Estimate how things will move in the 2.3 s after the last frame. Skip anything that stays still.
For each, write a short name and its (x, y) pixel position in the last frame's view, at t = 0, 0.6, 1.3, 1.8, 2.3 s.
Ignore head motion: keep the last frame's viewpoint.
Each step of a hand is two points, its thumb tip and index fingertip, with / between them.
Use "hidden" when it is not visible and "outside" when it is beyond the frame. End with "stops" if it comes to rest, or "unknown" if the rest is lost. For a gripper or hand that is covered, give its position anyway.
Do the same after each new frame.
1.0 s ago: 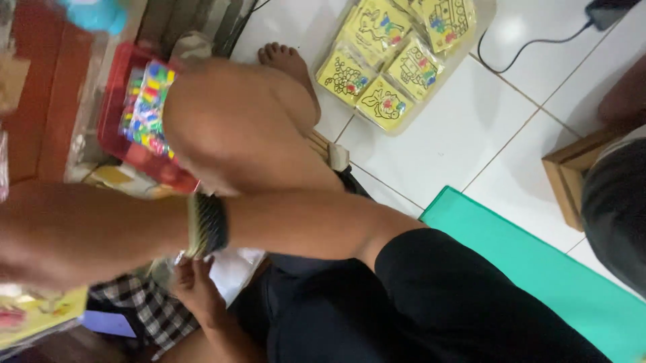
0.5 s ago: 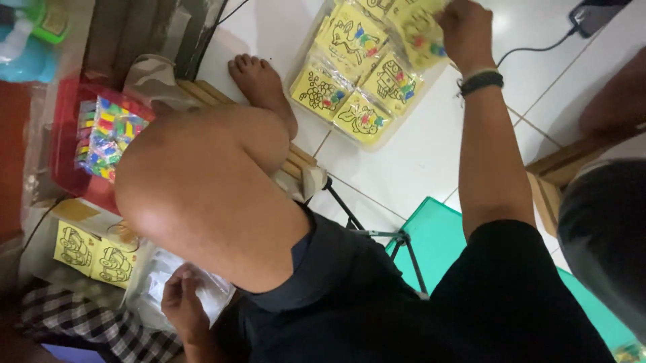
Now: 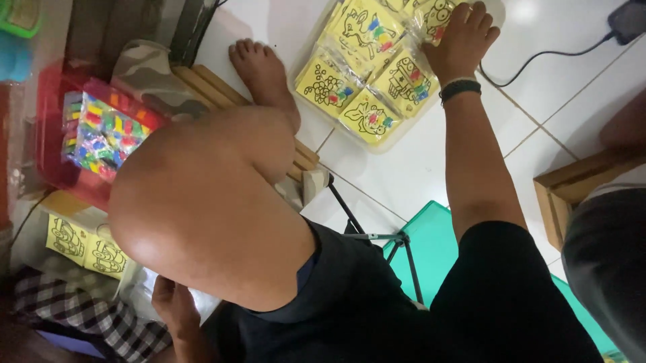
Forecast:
bagged yellow picture card with colored pieces: (440, 22) (455, 6) hidden hidden hidden
small clear plastic bag: hidden hidden hidden (146, 313) outside
left hand: (181, 268)/(180, 265) (175, 275)/(178, 271) (196, 278)/(174, 273) (146, 314)/(139, 309) outside
right hand: (428, 43)/(458, 9) (446, 19)/outside (310, 6)/(316, 4) (76, 351)/(49, 342) outside/(99, 359)

